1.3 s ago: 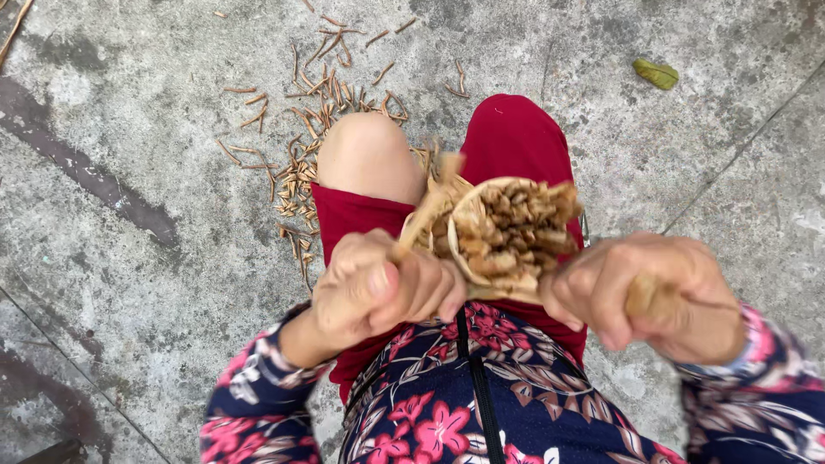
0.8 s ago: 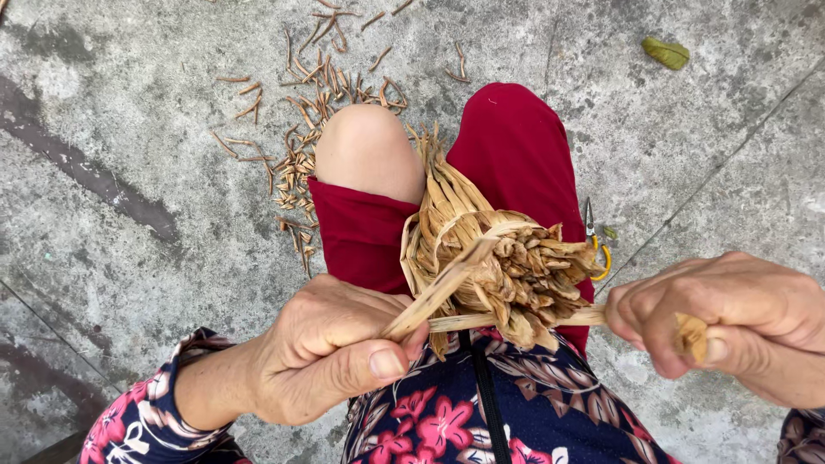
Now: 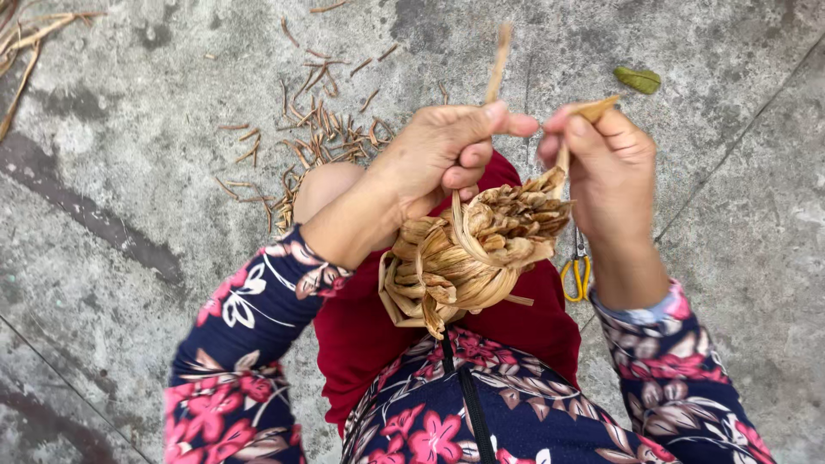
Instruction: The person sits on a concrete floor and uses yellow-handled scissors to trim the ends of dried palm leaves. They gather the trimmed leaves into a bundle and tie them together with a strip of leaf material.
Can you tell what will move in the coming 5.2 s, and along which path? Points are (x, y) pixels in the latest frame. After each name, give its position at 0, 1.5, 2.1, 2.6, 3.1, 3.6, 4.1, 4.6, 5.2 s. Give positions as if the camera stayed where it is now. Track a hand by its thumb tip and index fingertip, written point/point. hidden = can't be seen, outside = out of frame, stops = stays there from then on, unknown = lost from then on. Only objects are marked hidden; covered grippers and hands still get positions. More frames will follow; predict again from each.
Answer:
bundle of dried palm leaves: (467, 255) (462, 274) (469, 266) (470, 269) (502, 258) (523, 223) (515, 213) (378, 194) (386, 90)
dried leaf tying strip: (469, 242) (462, 265) (477, 252) (479, 262) (531, 245) (538, 204) (548, 176) (500, 121) outside
left hand: (493, 111)/(520, 134) (518, 209)/(513, 194) (513, 205)/(532, 184) (514, 211)/(497, 183) (460, 236)/(432, 215) (418, 159)/(456, 198) (420, 313)/(422, 210) (404, 267)/(367, 190) (436, 202)/(419, 116)
right hand: (582, 120)/(564, 122) (562, 172)/(554, 162) (531, 198)/(529, 174) (551, 211)/(546, 195) (575, 242)/(570, 218) (543, 220)/(549, 181) (508, 248)/(513, 197) (465, 291)/(454, 178) (441, 224)/(499, 102)

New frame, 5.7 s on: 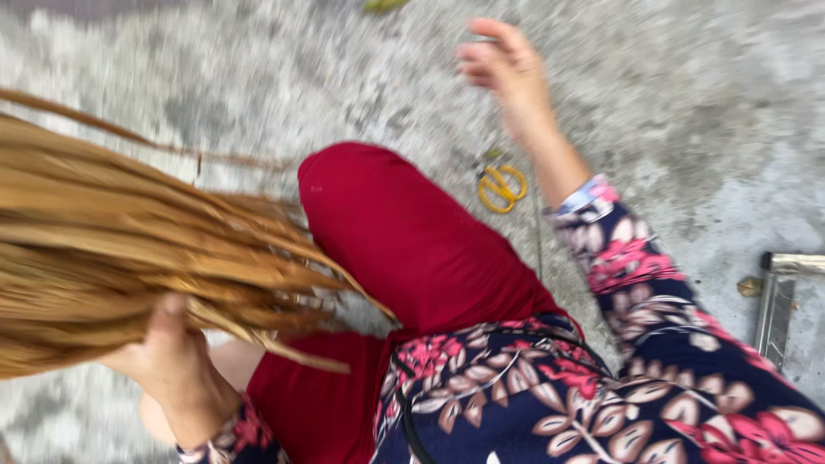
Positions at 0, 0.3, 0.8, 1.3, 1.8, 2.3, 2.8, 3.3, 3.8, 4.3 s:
bundle of dried palm leaves: (129, 251) (55, 279) (237, 122) (256, 120) stops
yellow-handled scissors: (498, 183) (486, 186) (484, 184) (427, 155) (254, 67) (287, 176) (313, 199) (468, 253) (721, 199) outside
dried leaf tying strip: (176, 135) (244, 108) (320, 79) (335, 58) (335, 58) (335, 58) (335, 58) (335, 58) (335, 58) hidden
left hand: (174, 299)/(63, 279) (22, 326)/(3, 324) (243, 227)/(189, 177) (199, 389)/(158, 358) (208, 402)/(200, 390) (370, 350)/(368, 342) (381, 348)/(385, 332) (355, 368)/(368, 334) (328, 201)/(337, 181) outside
right hand: (477, 66)/(474, 40) (482, 188)/(492, 167) (492, 197)/(502, 169) (482, 128)/(480, 148) (301, 81)/(282, 29) (294, 202)/(290, 173) (299, 211)/(312, 202) (434, 242)/(456, 224) (653, 185)/(670, 166) outside

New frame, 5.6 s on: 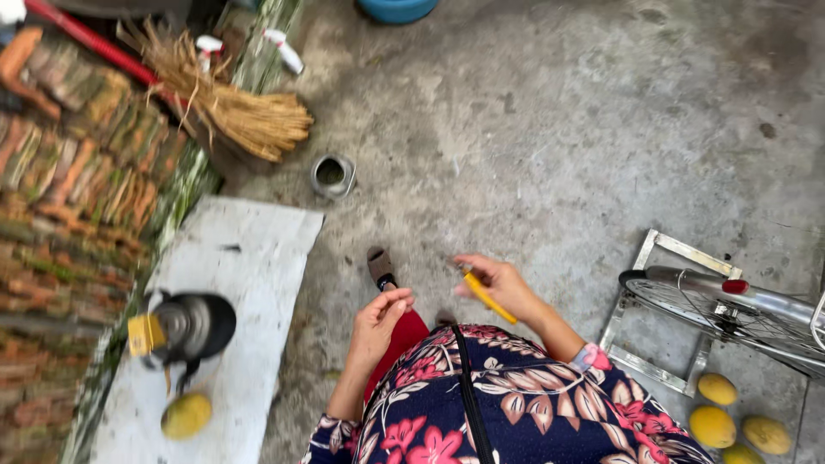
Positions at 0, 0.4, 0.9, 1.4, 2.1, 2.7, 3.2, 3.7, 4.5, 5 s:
yellow-handled scissors: (477, 287) (416, 222) (438, 104) (474, 34) outside outside (542, 91) (512, 216) (439, 258) (400, 352)
left hand: (401, 301)/(407, 289) (384, 184)/(392, 177) (410, 77)/(422, 76) outside/(430, 3) outside outside outside (555, 109)/(557, 122) (546, 212)/(540, 222) (513, 311)/(507, 320)
right hand: (458, 291)/(456, 260) (402, 223)/(401, 184) (429, 122)/(436, 73) (459, 54)/(476, 14) outside outside (541, 78)/(546, 86) (515, 195)/(535, 214) (450, 254)/(451, 270) (417, 349)/(410, 376)

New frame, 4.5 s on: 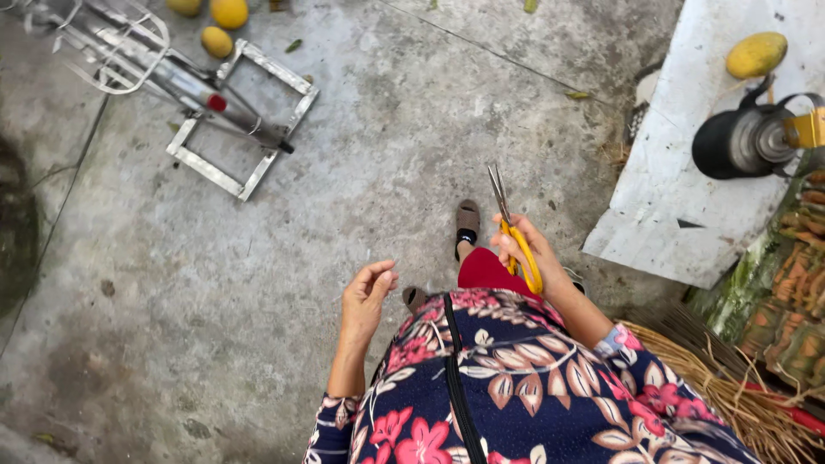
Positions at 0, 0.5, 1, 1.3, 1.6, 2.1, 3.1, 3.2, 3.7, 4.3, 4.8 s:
yellow-handled scissors: (513, 235) (573, 136) outside outside outside outside outside outside outside outside outside
left hand: (387, 273)/(391, 263) (445, 169)/(449, 161) (438, 19)/(444, 13) outside outside outside outside outside outside outside outside
right hand: (502, 237)/(497, 221) (556, 137)/(560, 113) outside outside outside outside outside outside outside outside outside

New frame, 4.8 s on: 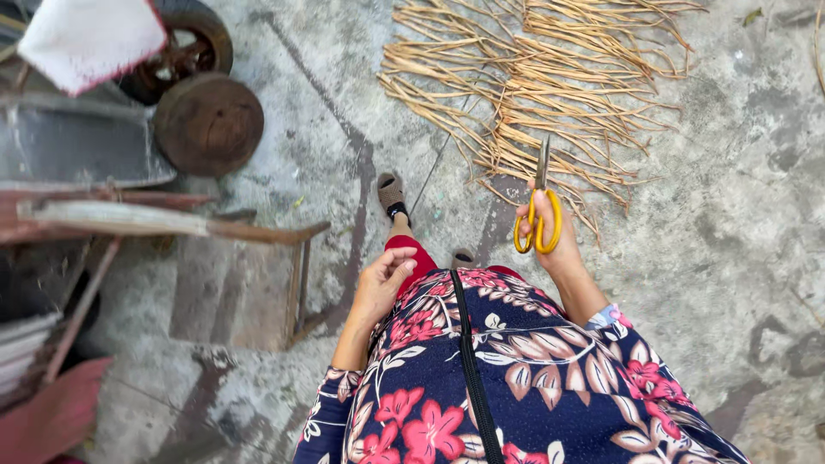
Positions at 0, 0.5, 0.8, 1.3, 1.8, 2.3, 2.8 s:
yellow-handled scissors: (539, 204) (527, 162) (521, 159) (530, 66) (433, 153) (360, 181) (442, 167)
left hand: (410, 264)/(412, 252) (349, 132)/(355, 124) (371, 92)/(377, 86) (384, 10)/(390, 9) (307, 16)/(322, 12) outside outside
right hand: (543, 193)/(532, 186) (528, 148)/(523, 147) (527, 142)/(522, 148) (531, 51)/(525, 59) (419, 136)/(436, 150) (353, 170)/(359, 172) (439, 151)/(448, 169)

